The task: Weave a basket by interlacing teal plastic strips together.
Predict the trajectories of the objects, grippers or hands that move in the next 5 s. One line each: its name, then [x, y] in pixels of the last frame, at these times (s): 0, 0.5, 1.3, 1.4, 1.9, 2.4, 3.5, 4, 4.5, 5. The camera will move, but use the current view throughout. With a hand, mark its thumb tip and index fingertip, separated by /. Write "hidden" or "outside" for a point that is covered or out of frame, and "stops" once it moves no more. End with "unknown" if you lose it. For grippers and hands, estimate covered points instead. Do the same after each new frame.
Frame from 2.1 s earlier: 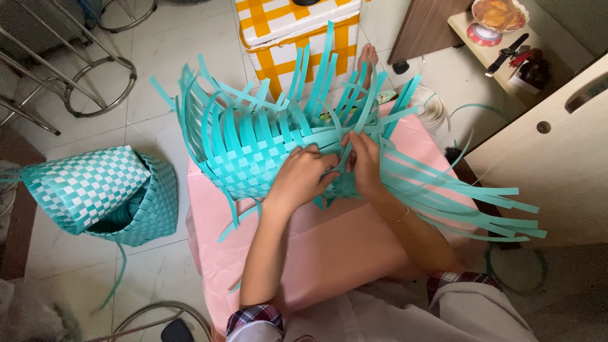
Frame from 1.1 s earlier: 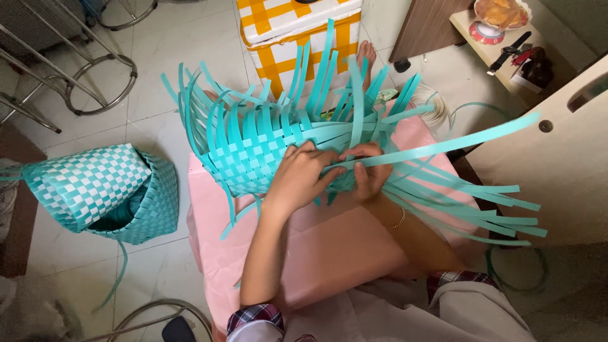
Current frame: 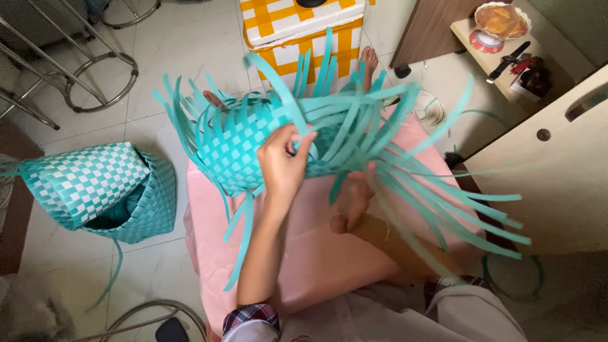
unfinished teal woven basket with loose strips: [290, 141] [285, 136] [281, 124] [280, 124] [278, 132] [278, 132] [274, 133] [276, 140] [281, 137] [281, 137]
left hand: [314, 135]/[302, 138] [284, 123]/[275, 136] [258, 135]/[249, 145] [257, 139]/[249, 146] [268, 143]/[258, 149] [268, 134]/[257, 145] [250, 123]/[240, 120] [278, 135]/[257, 132] [269, 140]/[266, 128] [287, 164]/[285, 152]
right hand: [345, 211]/[377, 183] [358, 162]/[350, 162] [387, 147]/[452, 109] [379, 111]/[454, 85] [297, 94]/[299, 89] [322, 86]/[330, 65] [304, 143]/[308, 132] [292, 141]/[300, 131] [296, 117]/[302, 122] [337, 131]/[343, 133]

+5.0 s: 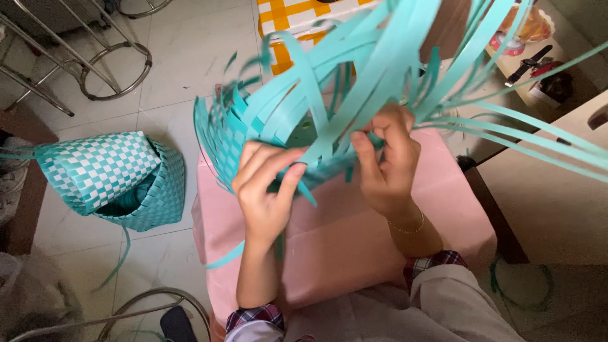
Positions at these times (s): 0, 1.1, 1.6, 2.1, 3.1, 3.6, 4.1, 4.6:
unfinished teal woven basket with loose strips: [302, 133] [314, 157] [315, 159] stops
left hand: [307, 161]/[306, 148] [310, 150]/[303, 133] [293, 139]/[240, 108] [313, 163]/[294, 154] [316, 150]/[302, 151] [308, 145]/[296, 150] [327, 163]/[306, 147] [320, 173]/[303, 138]
right hand: [359, 129]/[365, 131] [321, 140]/[327, 143] [307, 151]/[301, 154] [316, 143]/[306, 116] [322, 144]/[322, 142] [327, 157]/[322, 160] [335, 174]/[331, 175] [332, 167]/[327, 159]

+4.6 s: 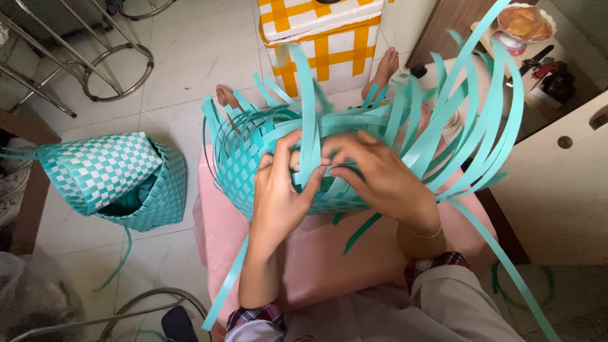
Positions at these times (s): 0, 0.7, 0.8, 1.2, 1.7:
left hand: [319, 173]/[302, 138] [315, 164]/[297, 127] [314, 164]/[298, 127] [329, 173]/[313, 133] [320, 160]/[302, 129]
right hand: [332, 168]/[327, 160] [347, 145]/[348, 121] [344, 143]/[341, 118] [338, 148]/[337, 114] [346, 137]/[336, 122]

